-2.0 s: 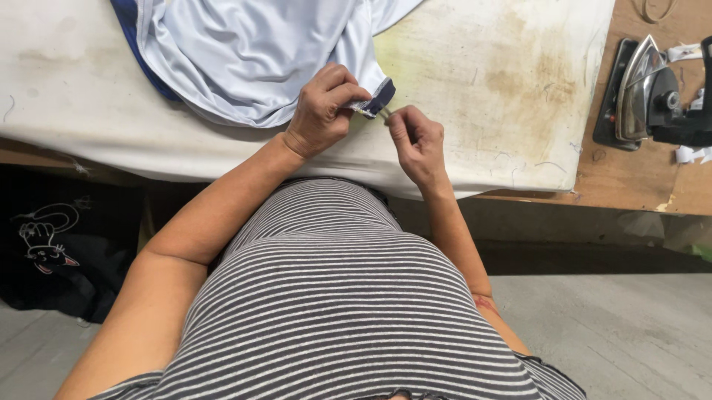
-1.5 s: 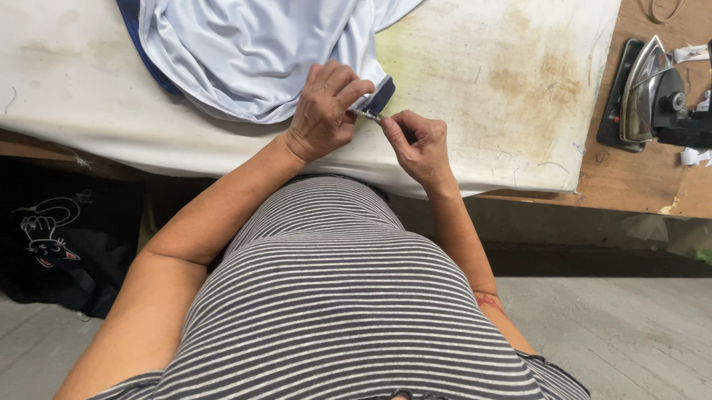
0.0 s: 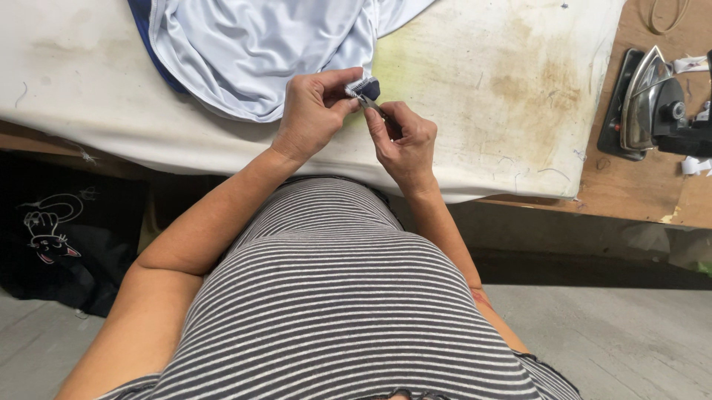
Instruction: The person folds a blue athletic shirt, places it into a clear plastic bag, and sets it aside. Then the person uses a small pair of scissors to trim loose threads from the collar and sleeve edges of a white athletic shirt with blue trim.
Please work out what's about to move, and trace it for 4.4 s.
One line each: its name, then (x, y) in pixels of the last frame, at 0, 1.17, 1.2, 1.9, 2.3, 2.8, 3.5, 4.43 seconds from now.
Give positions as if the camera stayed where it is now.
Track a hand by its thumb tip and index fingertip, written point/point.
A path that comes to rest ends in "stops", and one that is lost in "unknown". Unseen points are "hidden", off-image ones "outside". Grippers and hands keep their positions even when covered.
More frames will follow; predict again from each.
white athletic shirt with blue trim: (273, 37) (271, 36) (272, 36) (287, 26) (286, 29) (284, 33) (292, 12) (444, 50)
small thread-snip scissors: (377, 109) (376, 105) (376, 105) (400, 99) (385, 106) (383, 104) (409, 95) hidden
left hand: (356, 100)/(361, 71) (359, 95)/(368, 73) (360, 95)/(369, 72) (359, 89)/(370, 71) (361, 89)/(371, 69) (360, 90)/(372, 68) (375, 119)/(393, 81) (193, 38)/outside
right hand: (368, 110)/(377, 117) (372, 110)/(379, 115) (376, 108)/(381, 113) (388, 101)/(393, 93) (374, 107)/(388, 107) (377, 107)/(389, 111) (394, 101)/(399, 93) (704, 18)/outside

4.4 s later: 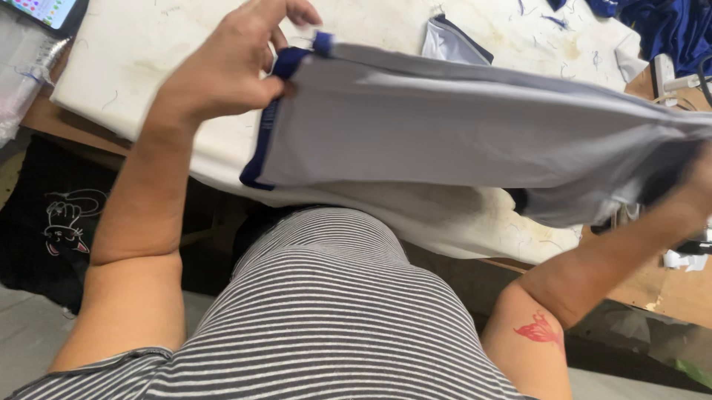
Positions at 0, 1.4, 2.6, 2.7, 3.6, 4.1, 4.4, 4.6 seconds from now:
white athletic shirt with blue trim: (467, 128) (443, 142) (449, 142) (412, 156) (437, 130) (448, 126) stops
small thread-snip scissors: hidden (407, 93) (404, 82) (421, 77) (393, 111) (389, 110) (384, 102) (380, 100)
left hand: (278, 87)/(305, 37) (359, 120)/(360, 108) (327, 149)/(367, 135) (327, 150)/(366, 136) (333, 156)/(364, 144) (357, 148)/(347, 148) (352, 147)/(351, 143) (347, 147)/(362, 143)
right hand: (674, 140)/(681, 129) (391, 96)/(389, 102) (395, 90)/(389, 95) (413, 82)/(405, 85) (371, 130)/(368, 121) (379, 131)/(387, 132) (376, 123)/(381, 122) (371, 114)/(377, 113)

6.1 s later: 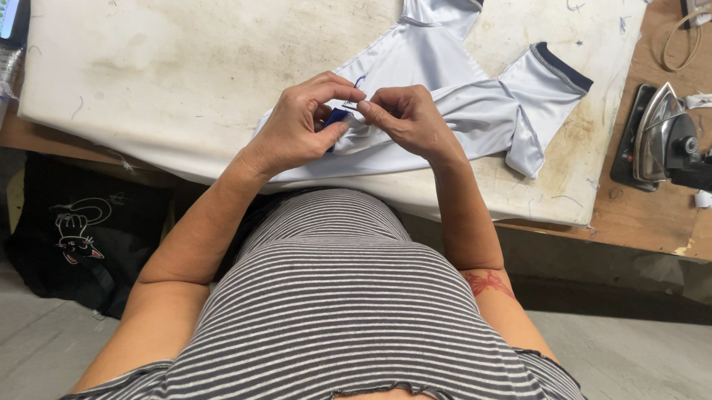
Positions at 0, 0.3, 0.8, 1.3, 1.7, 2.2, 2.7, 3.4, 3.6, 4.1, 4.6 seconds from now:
white athletic shirt with blue trim: (439, 94) (429, 85) (425, 98) (428, 95) (441, 101) (425, 100) stops
small thread-snip scissors: (357, 108) (369, 105) (375, 110) (391, 106) (396, 87) (384, 81) (372, 88) (356, 99) (355, 100) (352, 97) (361, 88)
left hand: (348, 127)/(361, 103) (347, 124)/(359, 87) (315, 118)/(295, 27) (331, 104)/(342, 95) (335, 103)/(334, 84) (343, 109)/(343, 106) (341, 103)/(335, 103) (341, 101)/(338, 101) (339, 101)/(337, 101) (333, 100)/(336, 102) (334, 94)/(328, 91)
right hand: (362, 107)/(368, 124) (371, 105)/(373, 115) (348, 109)/(357, 108) (360, 114)/(370, 102) (374, 90)/(375, 90) (364, 93)/(359, 97) (385, 95)/(371, 108) (365, 99)/(368, 117) (363, 100)/(363, 119) (362, 97)/(362, 119) (364, 87)/(357, 97)

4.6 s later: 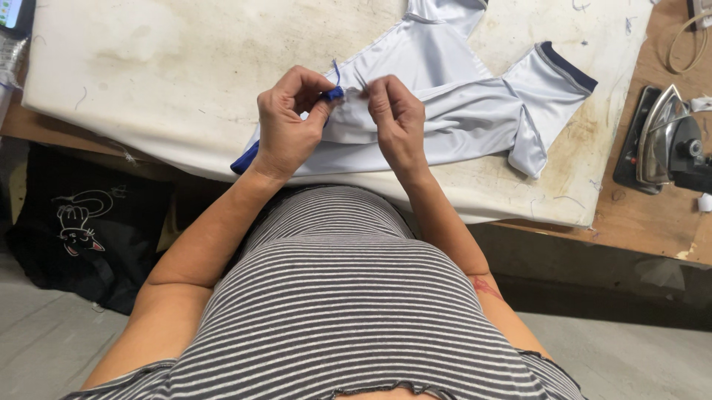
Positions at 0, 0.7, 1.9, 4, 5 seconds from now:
white athletic shirt with blue trim: (432, 98) (429, 100) (427, 98) (399, 33) (425, 29)
small thread-snip scissors: (365, 88) (353, 94) (358, 103) hidden hidden
left hand: (338, 94)/(332, 91) (335, 95)/(337, 94) (341, 106)/(340, 99) outside (309, 17)/(300, 17)
right hand: (368, 87)/(360, 97) (360, 98)/(360, 110) (369, 104)/(365, 116) (559, 49)/(563, 6) (486, 90)/(481, 73)

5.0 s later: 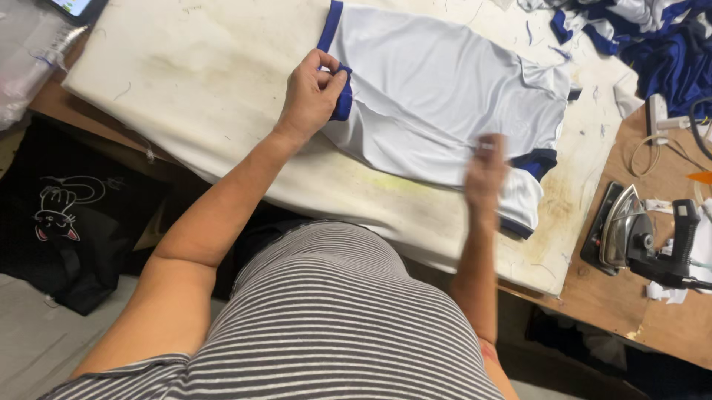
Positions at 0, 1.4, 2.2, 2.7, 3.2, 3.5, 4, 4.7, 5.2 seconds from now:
white athletic shirt with blue trim: (439, 100) (441, 103) (441, 102) (435, 99) (384, 106) (374, 108) (401, 109) (412, 108) (423, 107)
small thread-snip scissors: hidden (381, 115) (380, 125) (410, 126) (511, 228) (500, 210) (475, 170) (452, 142) (430, 154)
left hand: (346, 69)/(338, 67) (369, 115)/(369, 116) (371, 123)/(373, 120) (350, 114)/(356, 105) (312, 84)/(323, 61) (412, 197)/(424, 191) (410, 161)/(412, 170) (414, 152)/(418, 147) (420, 157)/(419, 150)
right hand: (480, 159)/(477, 145) (386, 122)/(382, 140) (387, 129)/(379, 152) (411, 134)/(401, 146) (504, 217)/(504, 220) (481, 201)/(485, 207) (465, 163)/(468, 160) (447, 151)/(444, 148) (428, 157)/(434, 162)

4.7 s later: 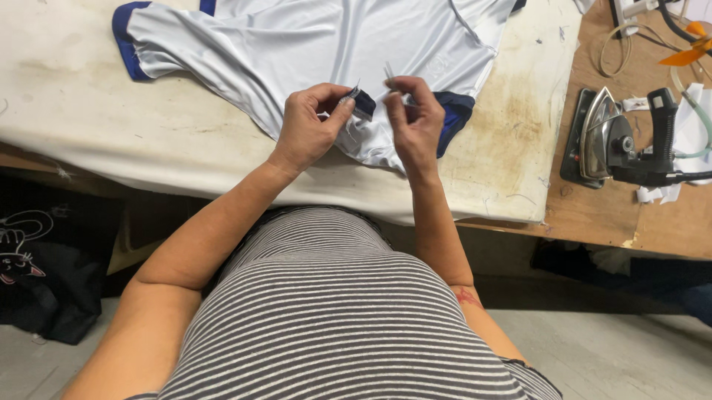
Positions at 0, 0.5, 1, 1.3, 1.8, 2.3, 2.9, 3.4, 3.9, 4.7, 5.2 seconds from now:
white athletic shirt with blue trim: (334, 53) (342, 48) (336, 52) (340, 49) (338, 50) (335, 43) (336, 41) (339, 43) (336, 48) (312, 67) (312, 83)
small thread-snip scissors: (392, 82) (367, 101) (386, 93) (371, 117) (409, 75) (388, 75) (349, 98) (378, 90) (433, 107) (473, 104) hidden
left hand: (353, 104)/(358, 97) (357, 107)/(355, 99) (346, 100)/(354, 103) (344, 104)/(352, 92) (355, 131)/(366, 108) (339, 110)/(350, 85) (337, 105)/(346, 81) (313, 109)/(322, 74) (306, 114)/(274, 101) (215, 90)/(200, 57) (360, 158)/(353, 127)
right hand: (388, 94)/(385, 91) (365, 104)/(375, 109) (386, 100)/(384, 107) (359, 117)/(362, 115) (387, 103)/(392, 85) (391, 80)/(386, 86) (347, 101)/(358, 104) (383, 97)/(386, 100) (429, 108)/(437, 110) (465, 104)/(464, 102) (412, 113)/(413, 111)

